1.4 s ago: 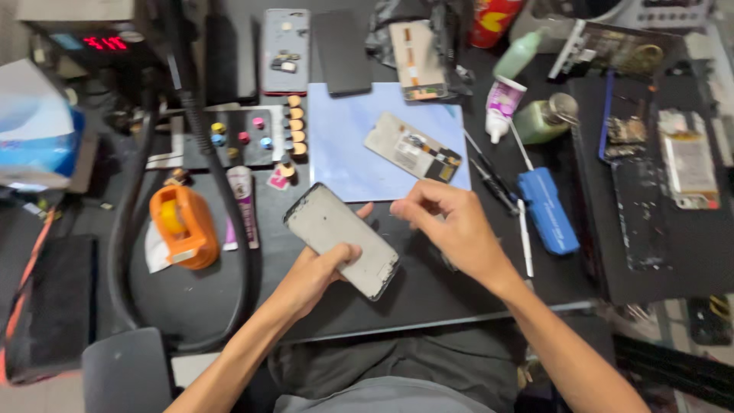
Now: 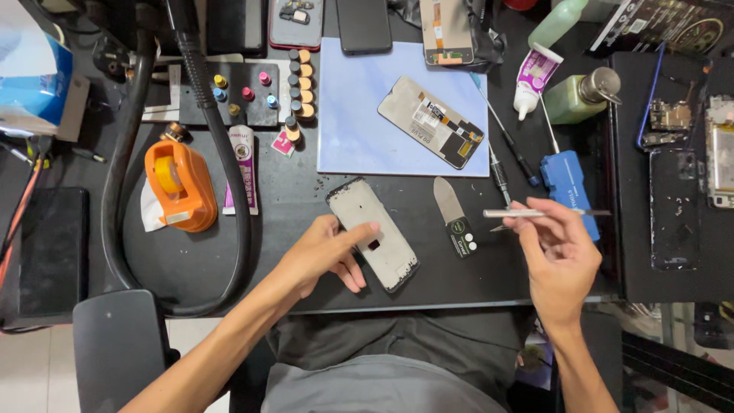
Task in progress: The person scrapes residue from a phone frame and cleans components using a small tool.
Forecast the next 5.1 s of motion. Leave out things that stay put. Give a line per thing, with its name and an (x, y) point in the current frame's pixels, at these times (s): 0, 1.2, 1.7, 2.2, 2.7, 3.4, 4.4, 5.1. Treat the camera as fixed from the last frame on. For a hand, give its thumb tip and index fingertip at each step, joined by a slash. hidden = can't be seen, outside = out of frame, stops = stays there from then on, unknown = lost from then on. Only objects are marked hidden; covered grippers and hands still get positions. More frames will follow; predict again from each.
gray phone frame with black edges: (372, 234) (354, 235) stops
silver-handled craft knife: (544, 213) (428, 288) (428, 290) stops
left hand: (375, 226)/(373, 238) (354, 229)/(347, 221) stops
right hand: (526, 224)/(532, 205) (410, 276)/(411, 258) stops

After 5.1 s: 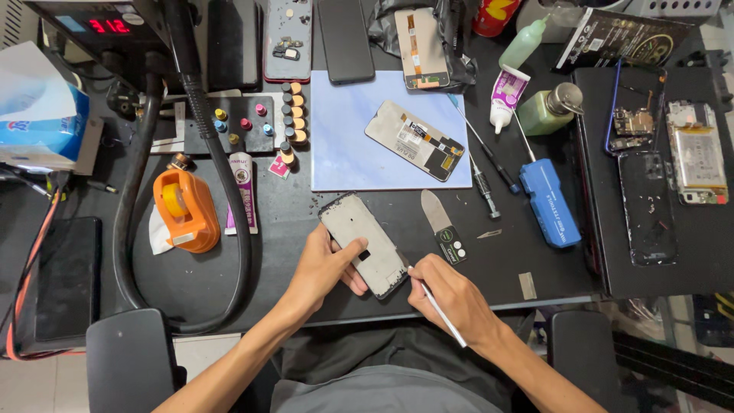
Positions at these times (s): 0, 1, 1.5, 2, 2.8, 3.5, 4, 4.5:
silver-handled craft knife: (434, 302) (427, 292) (428, 294) (441, 323) (440, 323) (428, 302) (430, 299) (427, 296)
right hand: (413, 284)/(416, 271) (405, 274)/(407, 262) (405, 272)/(408, 263) (419, 296)/(424, 287) (420, 300)/(414, 296) (407, 287)/(410, 270) stops

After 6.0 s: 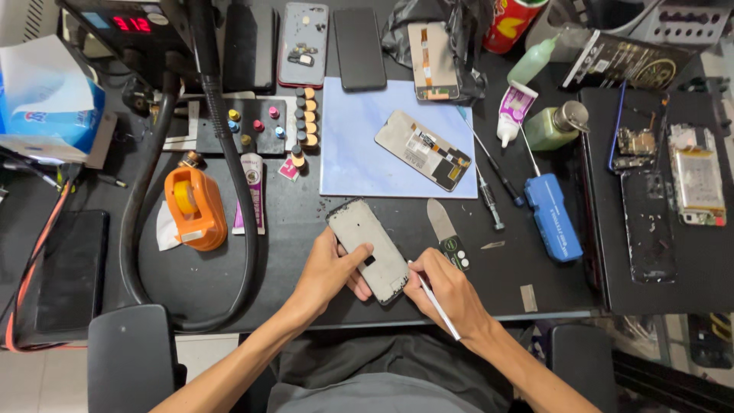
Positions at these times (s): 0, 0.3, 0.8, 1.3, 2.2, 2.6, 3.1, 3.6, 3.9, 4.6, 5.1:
right hand: (409, 277)/(416, 267) (410, 277)/(415, 259) (412, 273)/(417, 262) (411, 270)/(415, 258) (407, 264)/(413, 256) (403, 269)/(407, 260) stops

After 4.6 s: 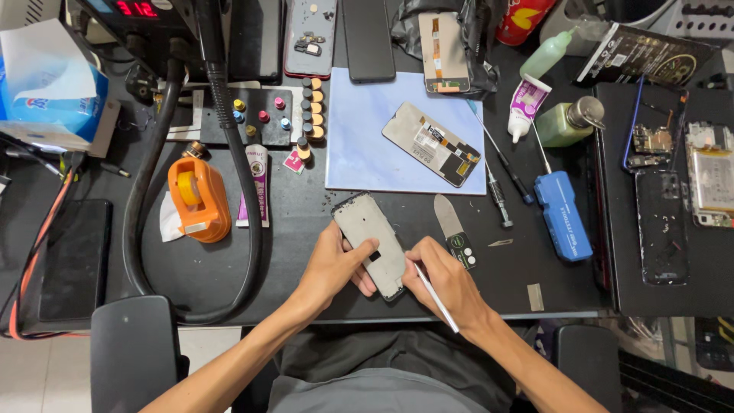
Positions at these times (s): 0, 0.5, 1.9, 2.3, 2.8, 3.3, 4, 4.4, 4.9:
silver-handled craft knife: (431, 291) (428, 286) (429, 289) (425, 282) (428, 290) (432, 287) (426, 289) (428, 289) (424, 277)

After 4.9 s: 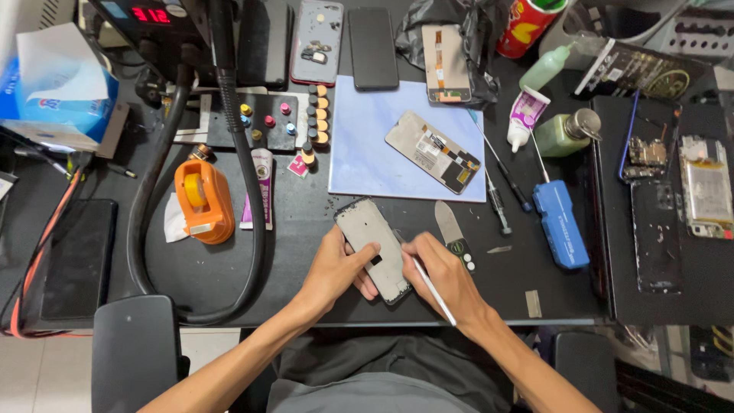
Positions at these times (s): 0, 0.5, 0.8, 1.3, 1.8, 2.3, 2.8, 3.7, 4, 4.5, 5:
gray phone frame with black edges: (374, 251) (372, 252) (372, 251) (373, 251) (373, 252) (372, 252) (373, 253) (375, 253) (382, 253) (399, 264) (398, 268)
silver-handled craft knife: (427, 282) (426, 284) (424, 280) (426, 279) (422, 273) (422, 277) (421, 273) (422, 272) (440, 260) (458, 258) (437, 261)
left hand: (375, 244)/(371, 233) (377, 244)/(371, 235) (376, 244)/(370, 234) (376, 244)/(372, 232) (375, 246)/(371, 235) (375, 245)/(372, 234) (376, 246)/(372, 236) (377, 245)/(371, 234) (383, 249)/(378, 231) (402, 274)/(396, 246) (402, 271)/(397, 249)
right hand: (405, 259)/(411, 252) (404, 261)/(410, 255) (403, 258)/(411, 251) (403, 259)/(410, 252) (400, 253)/(404, 244) (399, 256)/(406, 249) (400, 255)/(406, 246) (398, 252)/(408, 244) (416, 236)/(417, 225) (420, 242)/(421, 239) (418, 249)/(422, 244)

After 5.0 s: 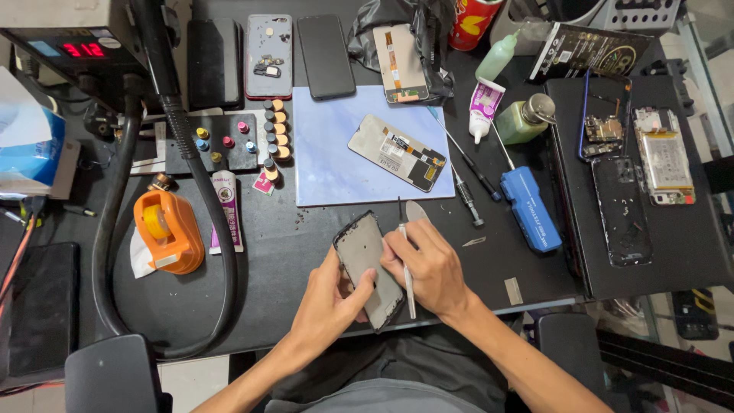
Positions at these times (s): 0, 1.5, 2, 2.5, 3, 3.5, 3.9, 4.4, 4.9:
gray phone frame with black edges: (369, 271) (353, 253) (348, 245) (350, 247) (355, 254) (350, 260) stops
silver-handled craft knife: (406, 259) (431, 242) (420, 258) (433, 245) (428, 254) (414, 294) (418, 303) (416, 310) (416, 314)
left hand: (373, 273)/(367, 252) (348, 247)/(347, 224) (353, 250)/(346, 235) (352, 248)/(346, 231) (354, 250)/(349, 231) (351, 251)/(346, 240) stops
right hand: (386, 250)/(389, 244) (405, 225)/(403, 216) (388, 249)/(391, 242) (403, 223)/(414, 225) (405, 228)/(403, 214) (389, 283)/(393, 272) (395, 290)/(399, 279) (398, 297)/(401, 288) (400, 308)/(394, 298)

